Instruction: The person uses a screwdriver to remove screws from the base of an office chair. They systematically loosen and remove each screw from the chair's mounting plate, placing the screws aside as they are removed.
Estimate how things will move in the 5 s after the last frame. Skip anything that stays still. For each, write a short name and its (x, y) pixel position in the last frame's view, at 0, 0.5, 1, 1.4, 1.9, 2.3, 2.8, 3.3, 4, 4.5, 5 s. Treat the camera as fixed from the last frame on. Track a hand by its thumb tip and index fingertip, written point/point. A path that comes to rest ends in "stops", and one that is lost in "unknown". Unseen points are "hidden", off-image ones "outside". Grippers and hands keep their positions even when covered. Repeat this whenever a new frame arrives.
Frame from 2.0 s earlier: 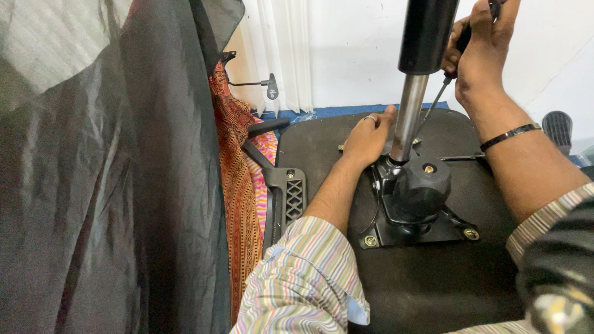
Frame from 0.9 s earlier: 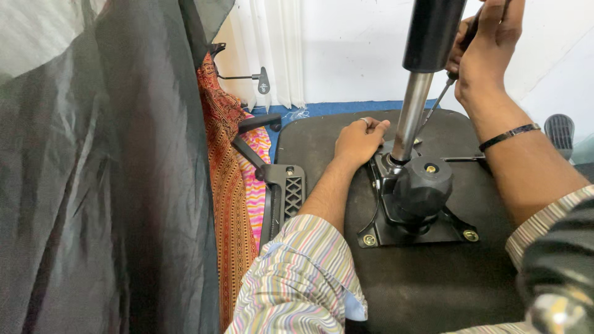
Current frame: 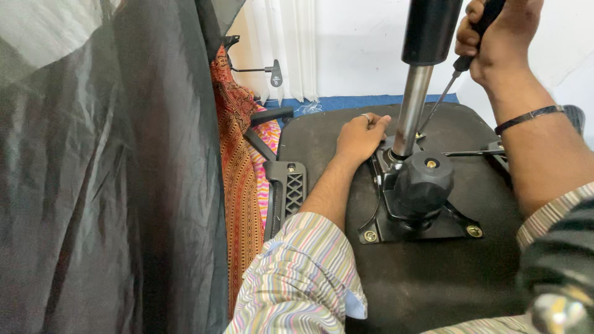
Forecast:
right hand: outside/(488, 20) outside/(483, 13) (508, 0)/(489, 25) (506, 2)/(496, 6) (484, 3)/(490, 10) outside/(484, 9) outside/(496, 20) outside/(500, 21) (506, 1)/(494, 13) outside/(495, 2) outside

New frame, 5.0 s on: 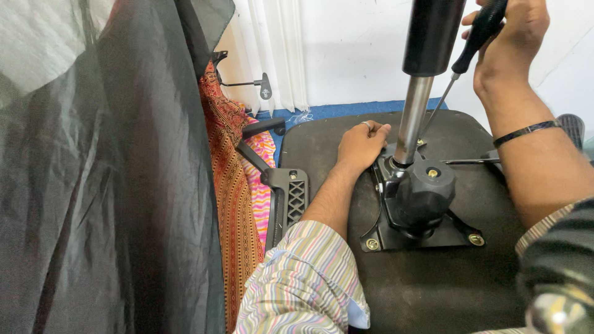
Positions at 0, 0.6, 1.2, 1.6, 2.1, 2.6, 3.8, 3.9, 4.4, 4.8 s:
black-handled screwdriver: (457, 75) (453, 79) (445, 78) (447, 78) (453, 76) stops
right hand: outside/(492, 6) outside/(482, 18) (483, 10)/(486, 34) outside/(477, 26) (502, 0)/(483, 18) outside/(476, 11) outside/(487, 5) outside/(480, 11) outside outside/(487, 8)

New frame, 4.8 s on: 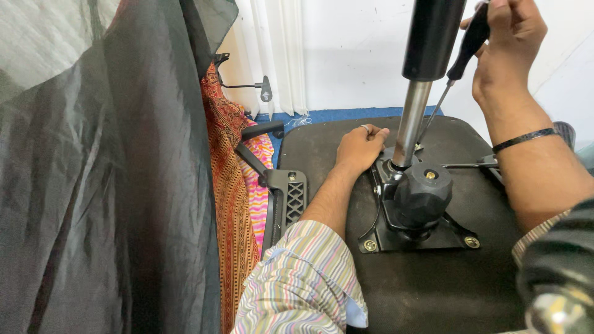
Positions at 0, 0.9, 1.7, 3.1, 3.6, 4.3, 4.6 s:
right hand: outside/(483, 15) (485, 2)/(479, 10) outside/(483, 5) (502, 5)/(483, 18) outside/(497, 16) (492, 6)/(488, 30) (497, 2)/(490, 26)

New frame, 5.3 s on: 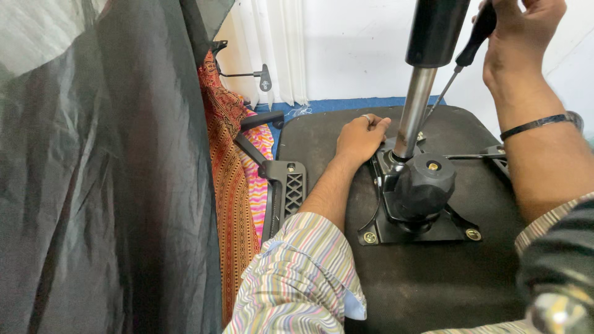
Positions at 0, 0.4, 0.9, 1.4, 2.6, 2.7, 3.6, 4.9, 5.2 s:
left hand: (387, 120)/(382, 126) (386, 121)/(381, 127) (393, 118)/(386, 124) (418, 127)/(411, 128) (437, 116)/(434, 105) (436, 115)/(436, 108) (432, 119)/(434, 111) (439, 119)/(432, 114) (432, 126)/(424, 119)
right hand: outside/(490, 5) outside/(494, 5) outside outside/(499, 8) outside outside outside outside outside

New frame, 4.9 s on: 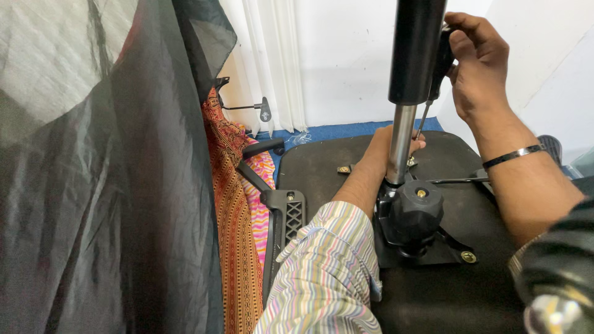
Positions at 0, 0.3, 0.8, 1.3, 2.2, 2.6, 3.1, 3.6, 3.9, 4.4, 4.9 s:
black-handled screwdriver: (430, 100) (429, 102) (427, 100) (432, 88) (321, 117) (321, 119) (324, 115) (381, 97) (362, 92) (359, 94) (368, 96)
left hand: (426, 146)/(420, 141) (421, 152)/(414, 146) (413, 154)/(411, 147) (410, 142)/(408, 136) (366, 137)/(361, 130) (365, 136)/(361, 130) (365, 138)/(362, 130) (402, 141)/(383, 139) (396, 134)/(373, 132) (392, 128)/(372, 130) (397, 129)/(377, 130)
right hand: (450, 36)/(444, 24) (447, 42)/(442, 22) (451, 40)/(443, 24) (452, 32)/(443, 21) (404, 156)/(406, 154) (414, 157)/(413, 156) (411, 153)/(414, 152) (399, 120)/(396, 122) (382, 111)/(399, 126) (384, 110)/(403, 123) (391, 121)/(411, 124)

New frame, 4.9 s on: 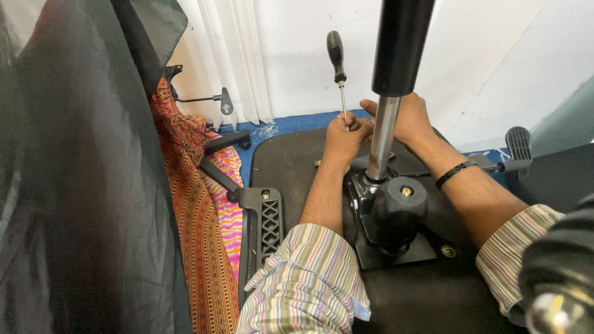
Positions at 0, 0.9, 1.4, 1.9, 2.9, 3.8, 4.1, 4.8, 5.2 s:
black-handled screwdriver: (342, 84) (315, 96) (333, 85) (405, 76) hidden (407, 95) (369, 89) (354, 100) (355, 100)
left hand: (372, 120)/(352, 122) (361, 120)/(342, 121) (367, 107)/(353, 117) (407, 126)/(395, 127) (425, 127)/(423, 128) (398, 108)/(403, 119) (358, 131)/(359, 131) (348, 136)/(351, 130) (343, 134)/(348, 133)
right hand: (366, 111)/(387, 115) (367, 118)/(366, 111) (384, 115)/(387, 114) (533, 63)/(537, 62) outside (453, 49)/(450, 37) (378, 58)/(381, 51) (360, 61)/(368, 50) (355, 66)/(376, 47)

